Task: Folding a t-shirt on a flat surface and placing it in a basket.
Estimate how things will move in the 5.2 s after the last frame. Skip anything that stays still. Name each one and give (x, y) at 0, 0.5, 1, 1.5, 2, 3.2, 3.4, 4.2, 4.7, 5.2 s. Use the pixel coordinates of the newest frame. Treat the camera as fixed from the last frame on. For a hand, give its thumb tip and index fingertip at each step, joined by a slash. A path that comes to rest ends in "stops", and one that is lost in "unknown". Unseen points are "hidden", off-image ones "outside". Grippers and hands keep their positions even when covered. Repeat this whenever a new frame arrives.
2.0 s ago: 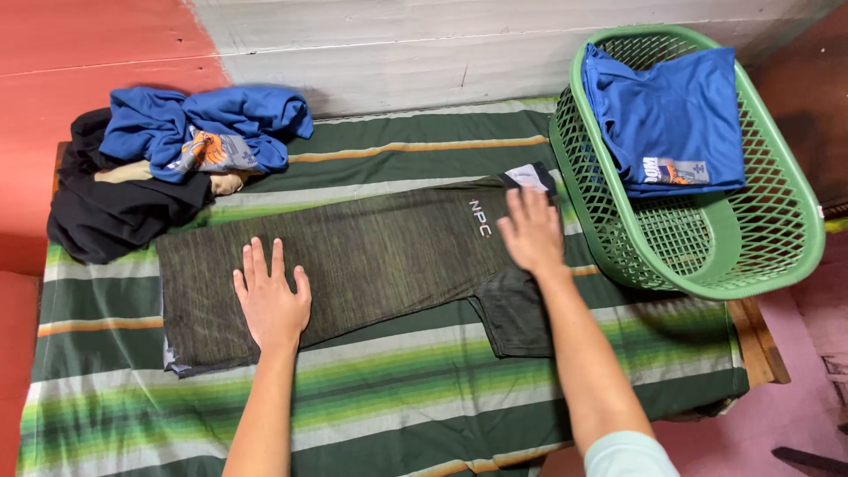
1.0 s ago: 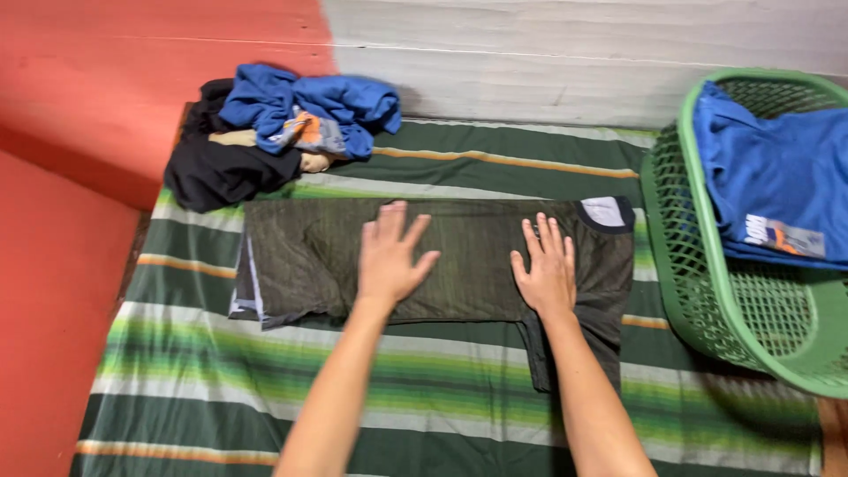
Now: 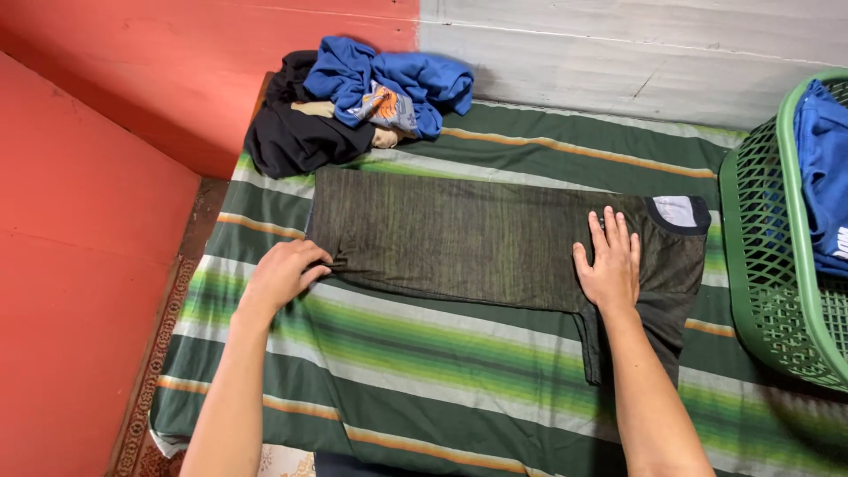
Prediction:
left hand: (326, 270)/(326, 259) (298, 281)/(320, 252) (326, 274)/(329, 262) (318, 275)/(314, 265) (326, 284)/(333, 271) (440, 230)/(426, 190) (375, 209)/(350, 177) (415, 227)/(386, 194) (372, 206)/(341, 178) (434, 241)/(419, 207)
right hand: (576, 246)/(593, 212) (577, 250)/(592, 216) (576, 249)/(593, 216) (577, 250)/(593, 217) (576, 249)/(593, 216) (577, 254)/(592, 221) (575, 254)/(591, 222) (575, 256)/(590, 224) (574, 255)/(593, 220) (472, 271)/(485, 228)

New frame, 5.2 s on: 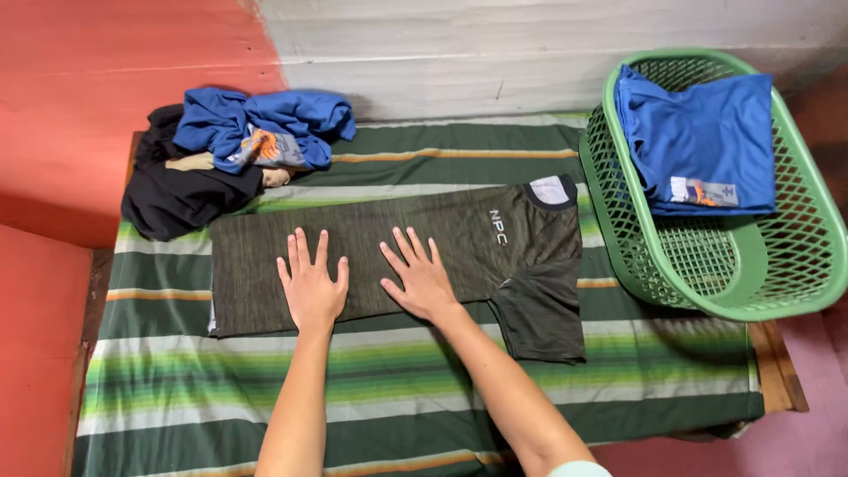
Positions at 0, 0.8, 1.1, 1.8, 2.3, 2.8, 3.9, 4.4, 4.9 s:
right hand: (388, 280)/(390, 238) (414, 252)/(415, 215) (502, 208)/(526, 179) (473, 243)/(494, 208) (519, 238)/(548, 210) (528, 250)/(548, 219) (424, 253)/(426, 215) (387, 273)/(394, 231) (509, 244)/(527, 211)

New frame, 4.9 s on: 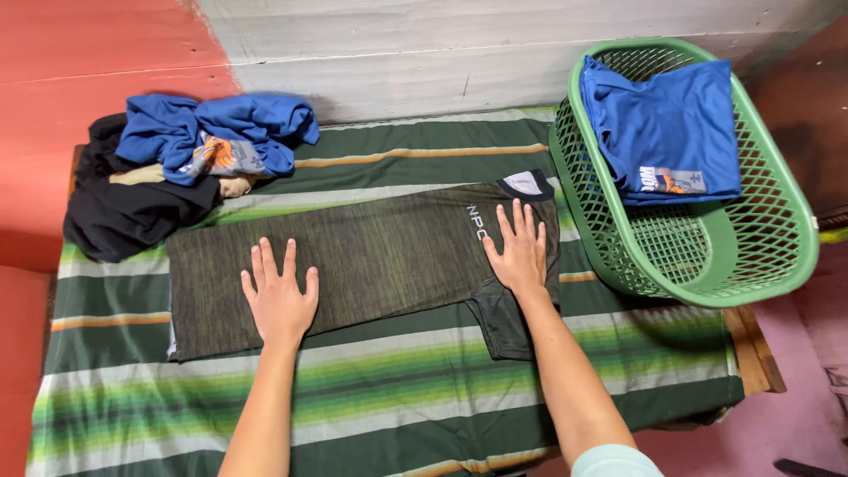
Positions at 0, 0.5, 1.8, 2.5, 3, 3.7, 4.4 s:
left hand: (311, 270)/(288, 240) (452, 245)/(439, 209) (246, 320)/(244, 313) (203, 317)/(208, 305) (212, 321)/(216, 309) (236, 337)/(237, 336) (331, 278)/(300, 243)
right hand: (485, 241)/(500, 207) (485, 243)/(497, 207) (383, 317)/(381, 295) (382, 292)/(381, 288) (383, 300)/(383, 292) (445, 254)/(441, 245) (485, 251)/(491, 217)

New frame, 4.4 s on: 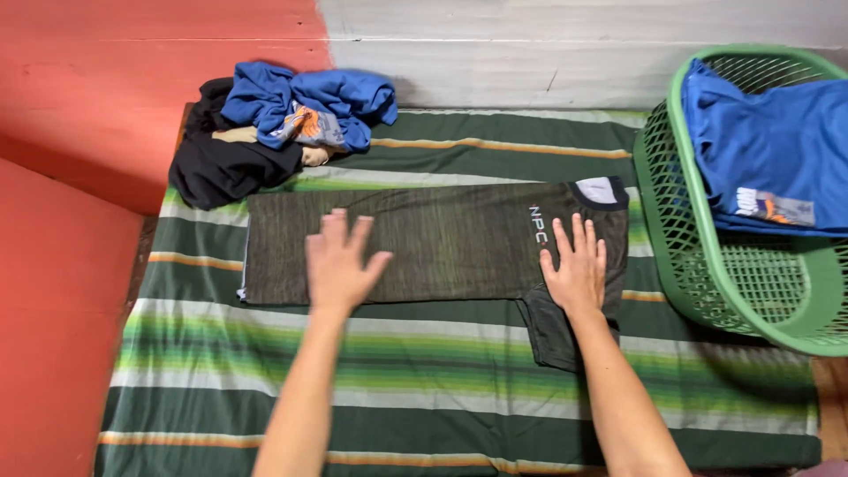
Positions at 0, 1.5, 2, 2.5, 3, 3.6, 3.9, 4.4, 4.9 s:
left hand: (388, 255)/(364, 216) (382, 249)/(361, 218) (382, 247)/(365, 216) (381, 248)/(363, 217) (380, 246)/(361, 216) (378, 247)/(359, 217) (381, 249)/(361, 218) (436, 266)/(421, 225) (388, 233)/(373, 206)
right hand: (544, 253)/(557, 219) (437, 266)/(447, 226) (555, 225)/(596, 203) (537, 214)/(556, 180) (523, 253)/(553, 215) (479, 251)/(488, 211) (521, 239)/(539, 204) stops

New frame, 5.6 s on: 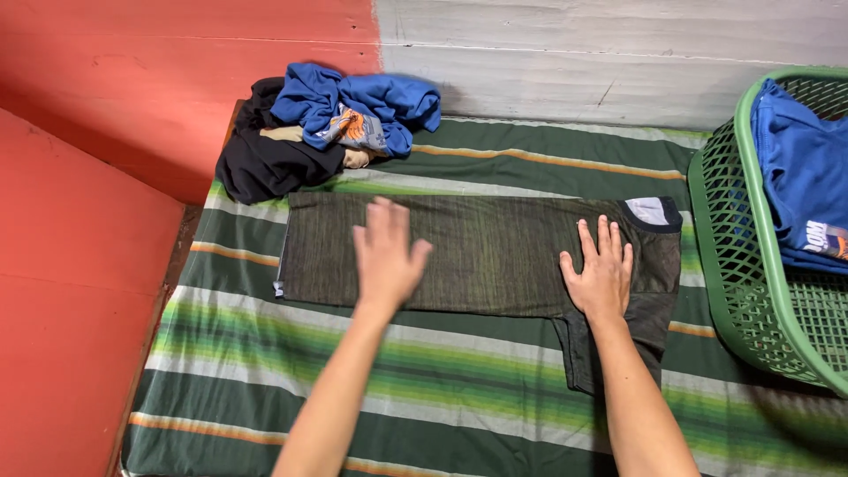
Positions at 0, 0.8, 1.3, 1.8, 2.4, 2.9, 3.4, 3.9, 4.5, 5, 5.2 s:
left hand: (427, 244)/(399, 207) (412, 260)/(387, 221) (412, 244)/(395, 213) (417, 245)/(400, 212) (416, 243)/(398, 210) (416, 241)/(397, 208) (415, 241)/(397, 208) (415, 241)/(396, 208) (416, 242)/(398, 209) (416, 237)/(398, 203) (409, 240)/(393, 207)
right hand: (564, 255)/(582, 220) (566, 255)/(587, 221) (468, 273)/(482, 231) (598, 244)/(637, 219) (608, 265)/(653, 238) (586, 276)/(621, 243) (487, 282)/(503, 242) (609, 276)/(640, 247) stops

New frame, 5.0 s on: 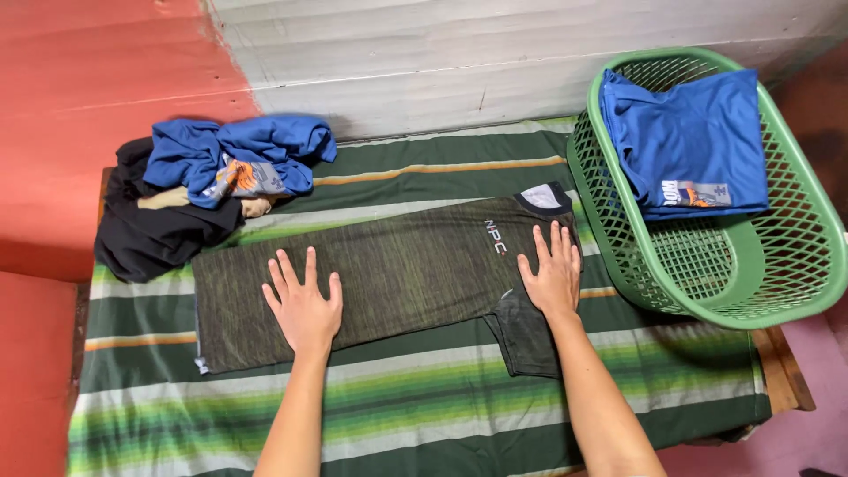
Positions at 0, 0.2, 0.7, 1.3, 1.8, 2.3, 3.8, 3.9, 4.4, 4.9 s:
left hand: (336, 275)/(310, 248) (330, 279)/(305, 252) (265, 257)/(254, 251) (300, 264)/(286, 244) (305, 266)/(289, 239) (319, 291)/(298, 262) (312, 266)/(288, 248) (308, 266)/(286, 248) (307, 269)/(288, 250) (314, 272)/(297, 251)
right hand: (520, 258)/(536, 225) (518, 261)/(532, 227) (482, 213)/(480, 205) (412, 262)/(412, 228) (476, 248)/(492, 212) (507, 255)/(522, 223) (445, 249)/(451, 213) (454, 247)/(460, 210) (463, 245)/(470, 208) (438, 269)/(443, 230)

